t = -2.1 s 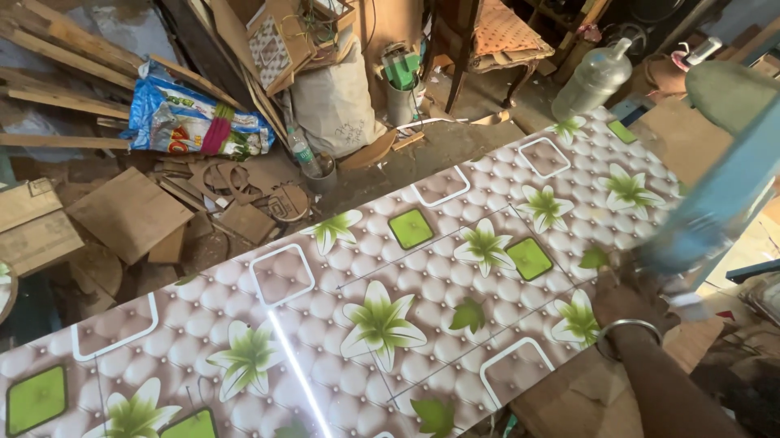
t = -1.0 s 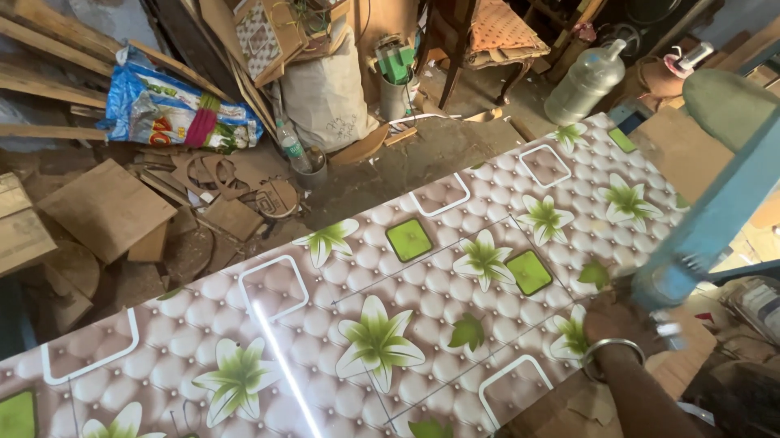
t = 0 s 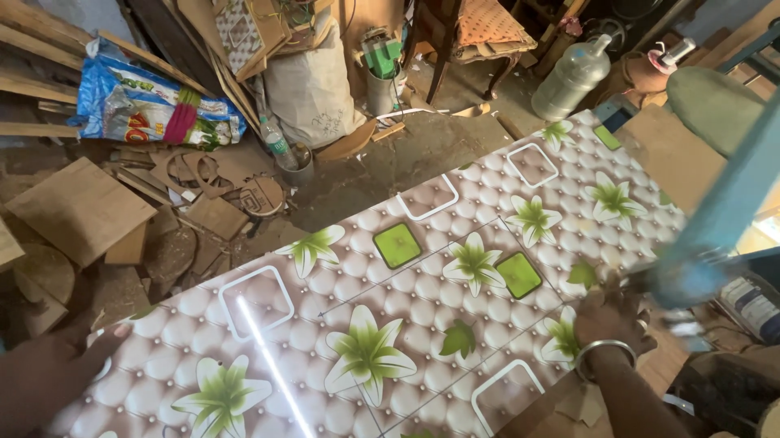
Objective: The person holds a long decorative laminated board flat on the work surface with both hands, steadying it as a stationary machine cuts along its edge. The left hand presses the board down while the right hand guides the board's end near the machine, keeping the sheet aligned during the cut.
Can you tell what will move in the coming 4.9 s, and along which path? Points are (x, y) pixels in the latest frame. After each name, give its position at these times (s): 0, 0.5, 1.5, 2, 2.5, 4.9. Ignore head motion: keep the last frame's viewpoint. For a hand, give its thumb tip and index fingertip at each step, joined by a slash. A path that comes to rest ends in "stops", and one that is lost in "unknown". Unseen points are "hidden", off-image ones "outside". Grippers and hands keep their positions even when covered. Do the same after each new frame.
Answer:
left hand: (119, 335)/(93, 349) (108, 351)/(102, 356) (85, 392)/(117, 331) (95, 387)/(124, 332) (105, 385)/(128, 331) unknown
right hand: (594, 291)/(617, 274) (594, 286)/(614, 293) (590, 285)/(609, 266) (578, 305)/(610, 282) (581, 307)/(612, 288) (569, 301)/(586, 286)

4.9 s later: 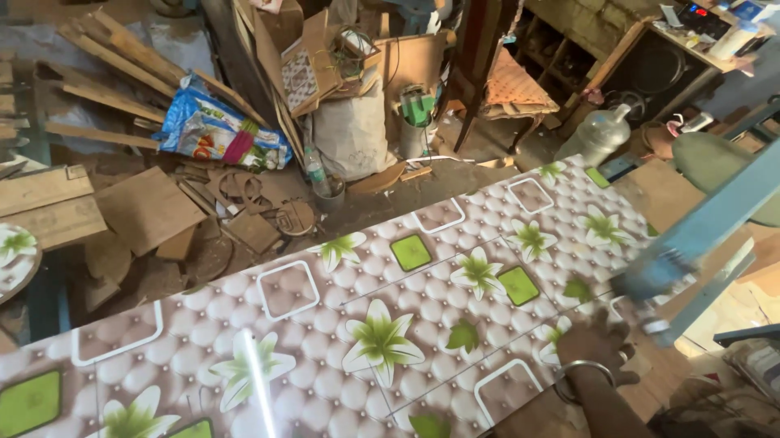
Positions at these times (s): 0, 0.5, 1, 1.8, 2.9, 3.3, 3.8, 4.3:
right hand: (575, 329)/(592, 316) (577, 321)/(600, 299) (577, 333)/(594, 312) (589, 321)/(612, 297) (587, 322)/(609, 304) stops

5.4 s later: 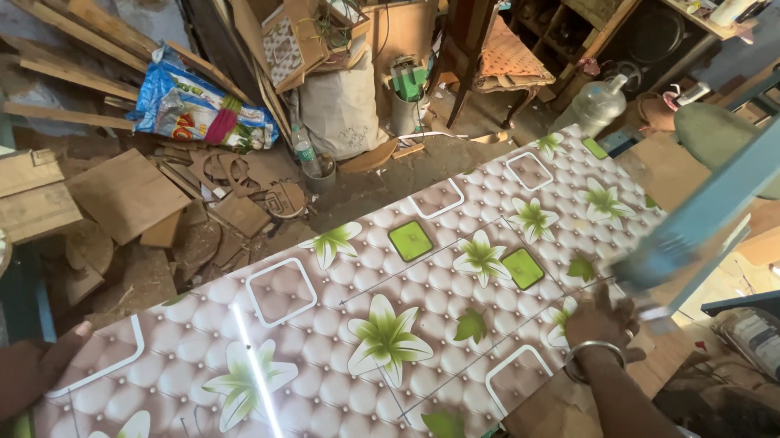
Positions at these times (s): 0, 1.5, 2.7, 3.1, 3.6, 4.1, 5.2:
left hand: (85, 340)/(84, 341) (78, 326)/(67, 372) (72, 358)/(90, 321) (78, 349)/(90, 335) (70, 364)/(93, 320) (74, 332)/(68, 384) (72, 331)/(63, 380)

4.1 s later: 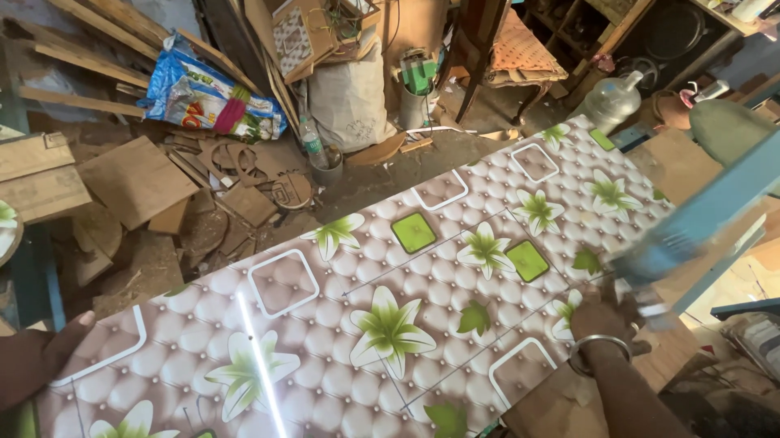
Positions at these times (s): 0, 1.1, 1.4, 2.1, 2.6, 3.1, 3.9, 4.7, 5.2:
left hand: (87, 315)/(80, 366) (84, 314)/(75, 361) (83, 318)/(78, 361) (85, 317)/(76, 360) (86, 315)/(74, 366) (84, 316)/(72, 368) (83, 321)/(72, 361) (80, 317)/(63, 366) (84, 325)/(79, 353)

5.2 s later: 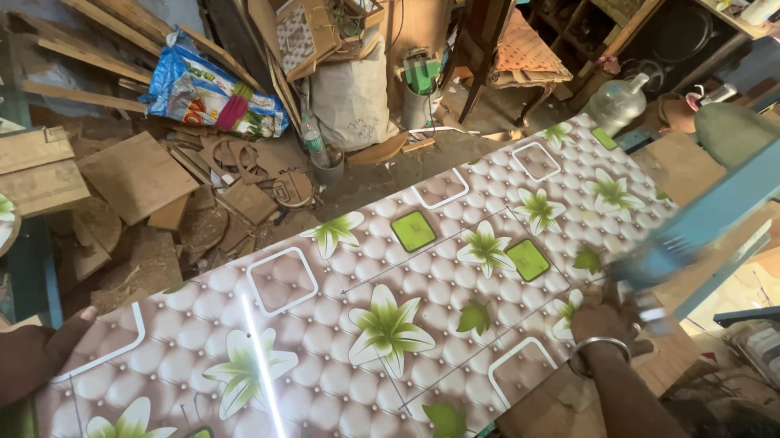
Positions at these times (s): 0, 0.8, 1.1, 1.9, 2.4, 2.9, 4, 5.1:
left hand: (89, 321)/(84, 349) (86, 317)/(75, 364) (82, 313)/(72, 363) (91, 330)/(95, 334) (88, 318)/(79, 356) (79, 355)/(96, 310) (92, 320)/(89, 337) (87, 338)/(96, 321)

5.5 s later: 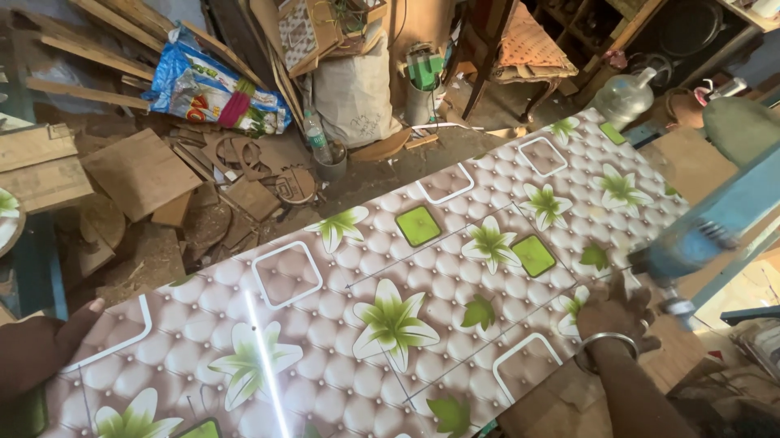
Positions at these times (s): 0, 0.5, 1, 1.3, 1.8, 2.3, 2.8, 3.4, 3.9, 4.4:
left hand: (92, 310)/(91, 339) (96, 318)/(101, 322) (90, 309)/(83, 349) (88, 311)/(84, 338) (91, 314)/(88, 341) (95, 314)/(94, 328) (94, 312)/(90, 330) (90, 301)/(75, 353) (93, 302)/(81, 351) (93, 300)/(81, 350)
right hand: (600, 286)/(611, 285) (600, 283)/(608, 282) (599, 286)/(611, 280) (600, 284)/(616, 275) (599, 284)/(620, 265) (597, 282)/(615, 270) (596, 286)/(615, 270) (597, 282)/(616, 270) (598, 283)/(619, 268) (602, 285)/(615, 277)

